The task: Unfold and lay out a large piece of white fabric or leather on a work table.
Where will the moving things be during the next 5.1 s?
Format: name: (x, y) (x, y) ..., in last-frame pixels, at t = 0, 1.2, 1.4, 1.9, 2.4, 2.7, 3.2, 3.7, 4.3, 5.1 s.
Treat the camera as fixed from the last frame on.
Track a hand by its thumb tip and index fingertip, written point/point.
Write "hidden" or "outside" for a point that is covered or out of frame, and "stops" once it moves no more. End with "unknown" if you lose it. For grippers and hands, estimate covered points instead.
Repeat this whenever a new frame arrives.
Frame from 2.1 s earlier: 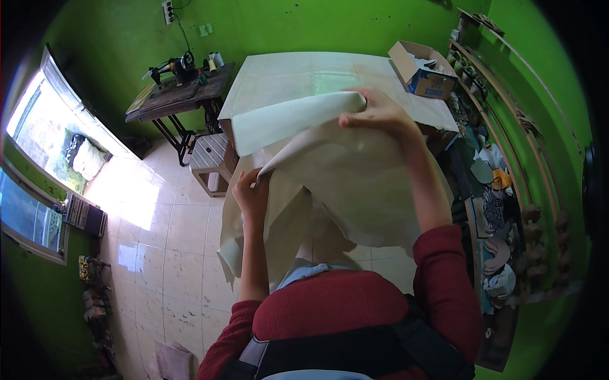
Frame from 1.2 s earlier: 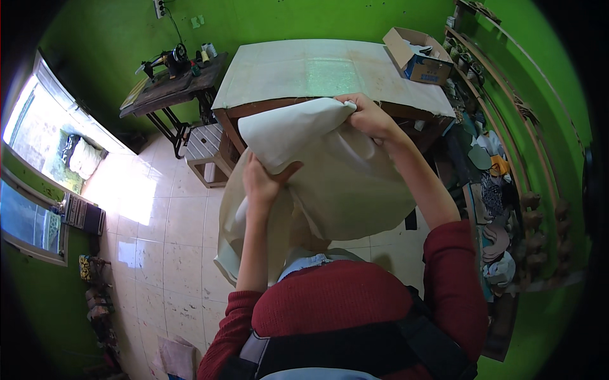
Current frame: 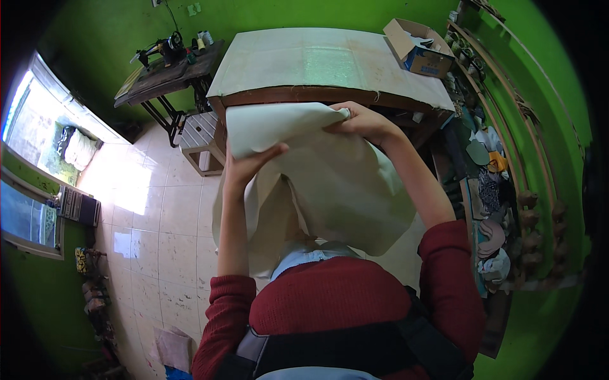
large white leather sheet: (314, 176) (304, 102) (315, 73) (303, 66) (305, 74) (311, 82) (315, 73) (317, 80) (318, 84) (335, 59)
left hand: (284, 149)/(264, 122) (208, 37)/(201, 38) (217, 26)/(212, 29) (207, 35)/(207, 37) (220, 58)/(213, 57) (233, 65)/(228, 62) (250, 59)/(235, 54) unknown
right hand: (325, 131)/(316, 125) (409, 66)/(411, 65) (398, 26)/(403, 28) (359, 21)/(360, 20) (345, 38)/(347, 38) (344, 51)/(345, 49) (375, 59)/(386, 66) (383, 77)/(394, 82) (397, 91)/(401, 91) (411, 42)/(413, 42)

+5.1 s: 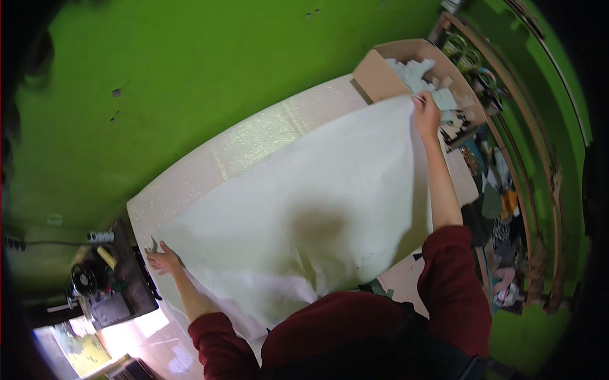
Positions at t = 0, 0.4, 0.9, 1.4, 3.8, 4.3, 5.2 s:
large white leather sheet: (309, 218) (279, 240) (262, 245) (262, 261) (263, 219) (259, 223) (250, 281)
left hand: (161, 240)/(145, 247) (138, 261)/(135, 267) (103, 305)/(104, 307) (115, 306)/(120, 307) (122, 227)/(122, 235) (161, 218)/(140, 212) (126, 282)/(119, 278)
right hand: (415, 98)/(419, 96) (400, 108)/(411, 99) (401, 88)/(420, 79) (394, 78)/(409, 70) (350, 82)/(355, 84) (305, 119)/(302, 107) (347, 124)/(348, 116)

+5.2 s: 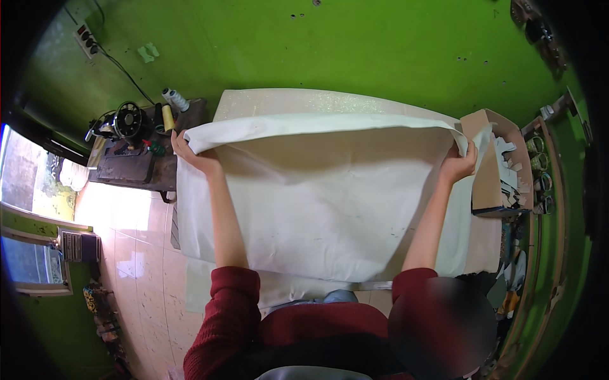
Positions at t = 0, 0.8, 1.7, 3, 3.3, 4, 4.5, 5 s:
large white leather sheet: (324, 204) (337, 178) (338, 161) (293, 206) (290, 210) (262, 213) (242, 243) (247, 242)
left hand: (188, 136)/(182, 130) (179, 63)/(169, 65) (233, 104)/(222, 97) (169, 274)/(161, 269) (204, 262)/(190, 250) (206, 277)/(203, 276) (207, 340)/(206, 341) (197, 325)/(203, 323)
right hand: (452, 140)/(456, 134) (473, 92)/(479, 92) (413, 116)/(426, 106) (329, 201)/(334, 183) (266, 194)/(278, 172) (231, 196)/(238, 173) (232, 193)/(239, 170) (246, 196)/(255, 171)

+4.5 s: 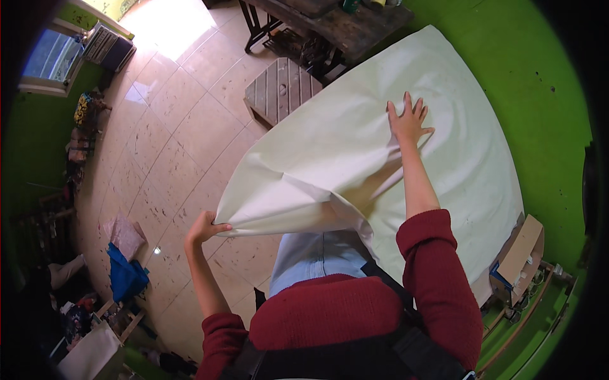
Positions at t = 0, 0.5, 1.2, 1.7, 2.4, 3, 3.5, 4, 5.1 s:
large white leather sheet: (381, 157) (381, 159) (387, 165) (379, 169) (404, 178) (441, 182) (443, 177) (449, 180) (450, 174)
left hand: (233, 228)/(227, 226) (232, 203)/(234, 201) (256, 204)/(256, 202) (221, 223)/(219, 220) (272, 174)/(265, 158) (407, 166)/(410, 137) (400, 137)/(398, 120) (404, 131)/(397, 115) (391, 87)/(383, 74)
right hand: (390, 106)/(409, 95) (405, 121)/(425, 111) (406, 133)/(425, 124) (407, 132)/(426, 123) (458, 222)/(466, 224) (462, 267)/(463, 280) (479, 251)/(479, 255) (483, 257)/(482, 262) (489, 249)/(489, 254)

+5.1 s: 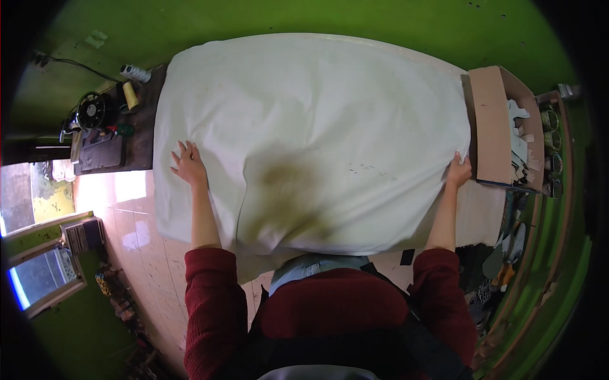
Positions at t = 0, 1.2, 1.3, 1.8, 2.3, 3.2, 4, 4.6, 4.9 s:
large white leather sheet: (309, 147) (315, 170) (310, 170) (310, 181) (322, 171) (312, 166) (333, 173) (361, 195) (343, 177)
left hand: (197, 145)/(188, 140) (228, 192)/(214, 178) (229, 191)/(215, 177) (230, 189)/(216, 175) (229, 191)/(224, 184) (202, 183)/(183, 175) (344, 232)/(349, 216) (328, 215)/(324, 210) (319, 180)/(308, 181)
right hand: (457, 152)/(465, 155) (439, 218)/(445, 220) (446, 213)/(450, 217) (460, 199)/(465, 202) (454, 223)/(456, 224) (457, 232)/(462, 232) (438, 239)/(442, 241) (466, 204)/(467, 205) (440, 147)/(447, 148)

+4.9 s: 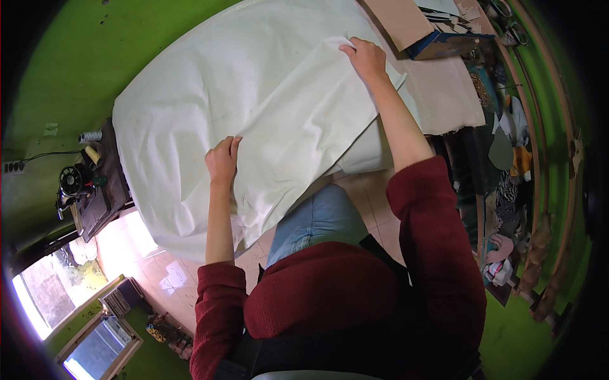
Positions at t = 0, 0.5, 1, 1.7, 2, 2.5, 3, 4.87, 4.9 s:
large white leather sheet: (257, 123) (258, 119) (262, 125) (277, 138) (277, 134) (262, 141) (266, 153) (261, 146) (260, 146)
left hand: (237, 137)/(232, 144) (279, 133)/(281, 119) (292, 132)/(285, 111) (287, 129)/(285, 111) (285, 129)/(283, 111) (327, 205)/(322, 184) (328, 172)/(326, 166) (272, 153)/(270, 134) (272, 153)/(270, 134)
right hand: (345, 47)/(355, 45) (399, 138)/(419, 133) (386, 167)/(388, 155) (437, 194)/(436, 190) (447, 207)/(432, 173) (382, 192)/(384, 166) (407, 171)/(441, 151) (305, 174)/(303, 175) (305, 173)/(305, 174)

